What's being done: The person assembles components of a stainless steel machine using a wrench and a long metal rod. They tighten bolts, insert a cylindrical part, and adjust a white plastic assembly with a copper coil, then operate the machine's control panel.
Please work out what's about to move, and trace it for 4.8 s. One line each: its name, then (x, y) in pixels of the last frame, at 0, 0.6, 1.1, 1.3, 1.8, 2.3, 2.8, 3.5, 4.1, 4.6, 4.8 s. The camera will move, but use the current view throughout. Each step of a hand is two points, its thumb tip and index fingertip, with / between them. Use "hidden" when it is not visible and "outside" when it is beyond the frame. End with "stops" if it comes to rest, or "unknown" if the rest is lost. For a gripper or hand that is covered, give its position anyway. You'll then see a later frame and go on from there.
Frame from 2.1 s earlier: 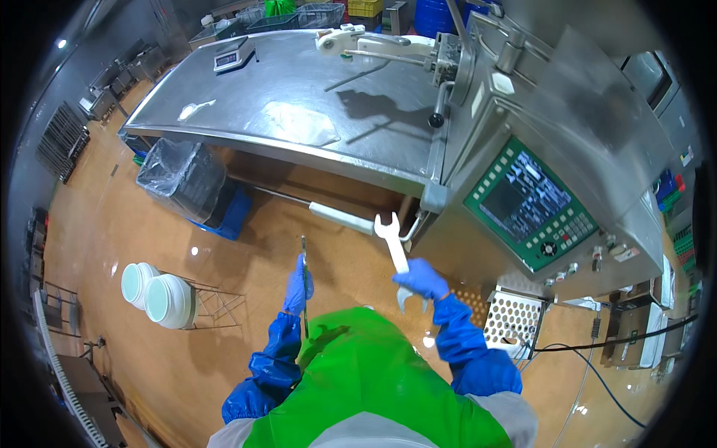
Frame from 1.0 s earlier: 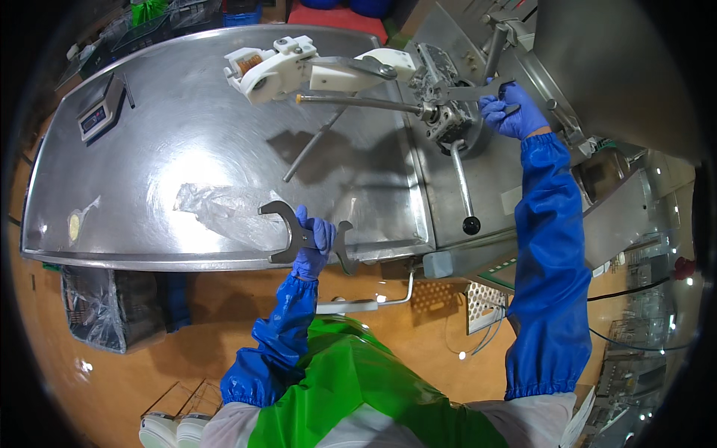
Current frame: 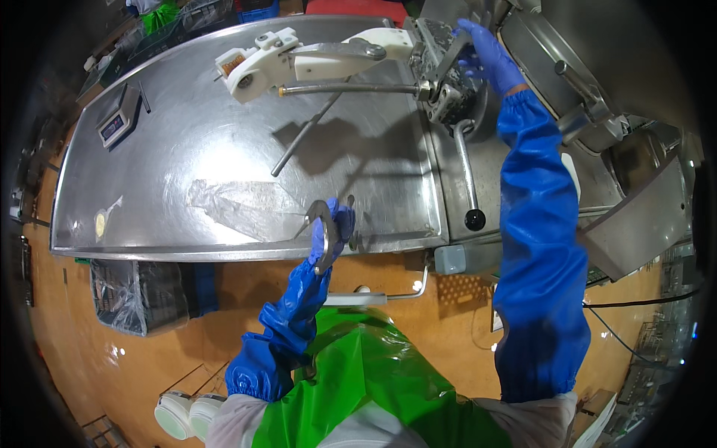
large double-ended wrench: (330, 230) (319, 221) (332, 185) (345, 202) (344, 225) (375, 160) outside (427, 9) (416, 16) (425, 22) (437, 23)
smaller double-ended wrench: (451, 56) (455, 75) (438, 56) (434, 61) (440, 65) (442, 53) (431, 51) (438, 53) (445, 57) (452, 58) (445, 59)
left hand: (327, 200)/(339, 230) (307, 190)/(329, 222) (307, 167)/(328, 174) (315, 190)/(333, 187) (397, 244)/(371, 209) (388, 174)/(376, 147) outside outside (427, 6)/(415, 3) (450, 25)/(422, 7) (445, 31)/(444, 12)
right hand: (458, 19)/(453, 25) (468, 56)/(462, 47) outside/(429, 1) outside outside outside outside (434, 7)/(434, 3) (460, 13)/(454, 16) (477, 18)/(478, 6) (466, 14)/(468, 3)

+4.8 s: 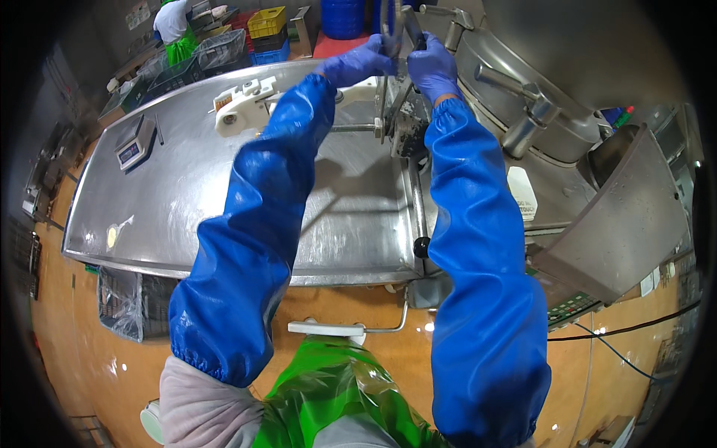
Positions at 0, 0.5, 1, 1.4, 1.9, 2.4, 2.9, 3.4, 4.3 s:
large double-ended wrench: (388, 62) (389, 71) (368, 88) (351, 247) (354, 253) stops
left hand: (394, 68)/(397, 50) (393, 58)/(396, 58) (386, 95)/(382, 104) (362, 285)/(364, 277) (366, 183)/(366, 159) (384, 141)/(381, 121) (384, 140)/(378, 118) (387, 144)/(384, 128) (387, 132)/(375, 122)

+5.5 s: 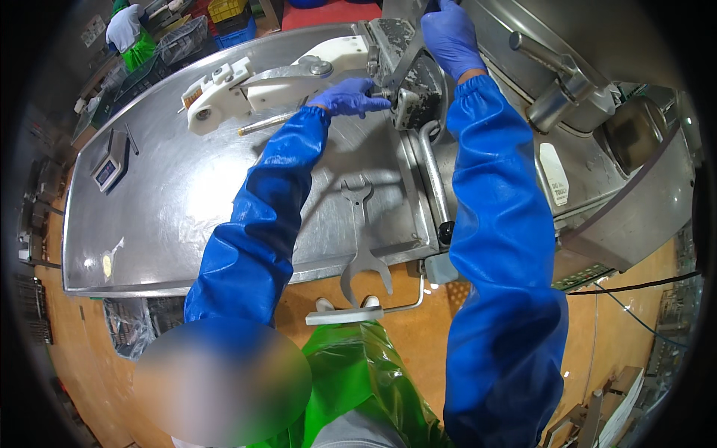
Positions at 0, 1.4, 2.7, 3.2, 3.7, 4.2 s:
smaller double-ended wrench: (409, 56) (415, 48) (319, 218) stops
steel nozzle tube with orange tip: (294, 116) (244, 236) (215, 326) (211, 325) stops
steel hex coupling nut: (380, 95) (302, 191) hidden hidden (269, 308) (276, 310)
left hand: (388, 106)/(375, 98) (272, 224)/(260, 220) (242, 312)/(234, 309) (239, 319)/(232, 312) (243, 326)/(238, 321) (239, 324)/(233, 319)
right hand: (431, 7)/outside outside (261, 281)/(269, 278) (260, 291)/(268, 293) (259, 302)/(268, 302) (269, 321)/(269, 296)

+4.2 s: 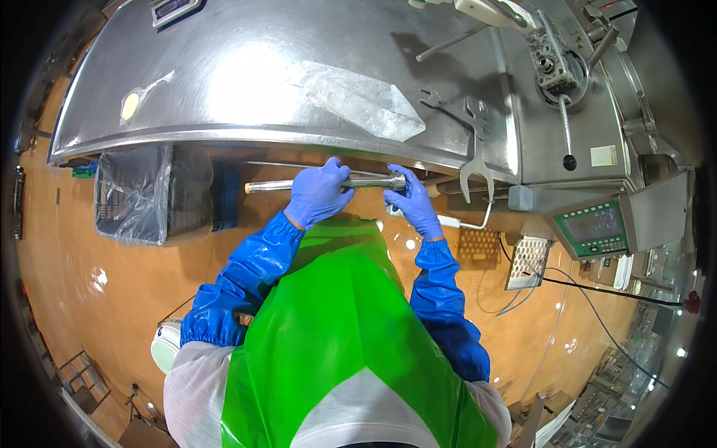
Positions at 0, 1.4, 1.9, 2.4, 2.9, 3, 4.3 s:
steel nozzle tube with orange tip: (325, 183) (356, 197) (366, 174) (340, 169) (343, 166) (343, 167) (274, 115)
steel hex coupling nut: (398, 183) hidden (323, 181) hidden hidden hidden (295, 181)
left hand: (348, 188)/(342, 180) (349, 215)/(345, 204) (343, 186)/(341, 158) (355, 171)/(352, 139) (356, 171)/(353, 140) (356, 171)/(353, 140) (293, 158)/(301, 165)
right hand: (385, 193)/(390, 167) (367, 202)/(371, 186) (365, 187)/(374, 166) (331, 175)/(334, 148) (334, 172)/(338, 145) (333, 172)/(338, 146) (409, 242)/(412, 233)

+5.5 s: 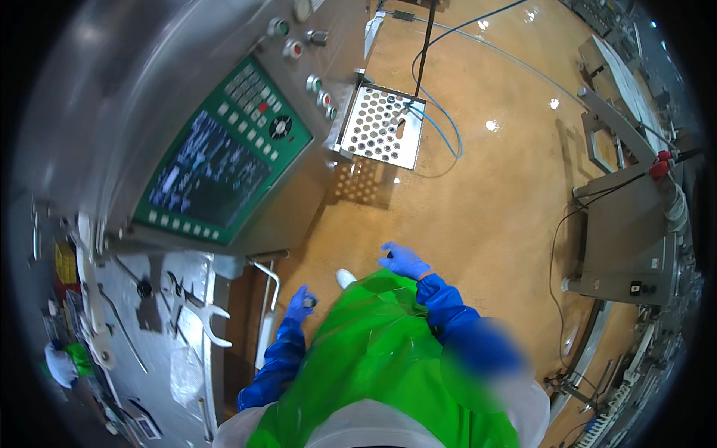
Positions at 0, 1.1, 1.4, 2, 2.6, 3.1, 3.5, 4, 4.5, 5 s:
plain steel nozzle tube: hidden (388, 96) (403, 70) (358, 350) (311, 421) (183, 439) (105, 405) (73, 369) (76, 368) (76, 376)
steel hex coupling nut: (309, 301) (379, 254) (376, 239) (348, 348) hidden hidden hidden (107, 248) (106, 251) (102, 257)
left hand: (309, 295)/(312, 297) (387, 250)/(386, 253) (389, 239)/(376, 236) (364, 342)/(323, 343) (320, 393)/(302, 386) (203, 413)/(194, 405) (128, 354)/(124, 348) (111, 303)/(110, 297) (115, 261)/(103, 253) (108, 264)/(102, 263)
right hand: (379, 262)/(383, 251) (390, 108)/(390, 105) (404, 85)/(405, 82) (364, 206)/(361, 209) (327, 326)/(328, 327) (217, 388)/(220, 386) (123, 302)/(122, 305) (108, 254)/(108, 254) (103, 290)/(106, 273) (143, 270)/(154, 255)

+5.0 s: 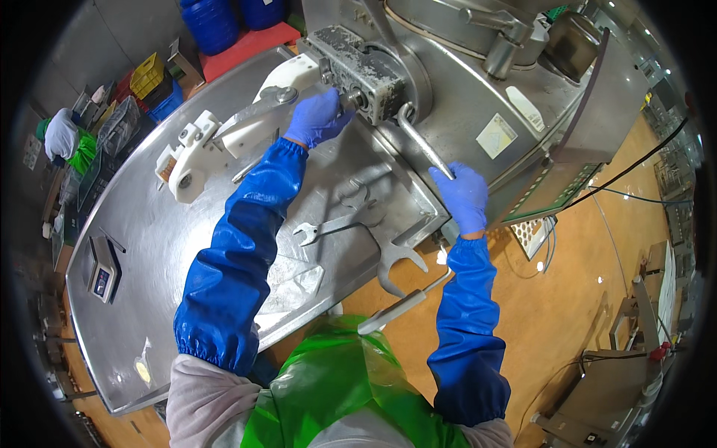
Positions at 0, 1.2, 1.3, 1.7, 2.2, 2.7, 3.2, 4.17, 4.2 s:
left hand: (356, 115)/(334, 105) (357, 119)/(344, 98) (356, 109)/(337, 104) (355, 111)/(348, 94) (358, 107)/(351, 98) (361, 109)/(349, 96) (354, 100)/(352, 96) (351, 100)/(338, 94) (356, 106)/(344, 94)

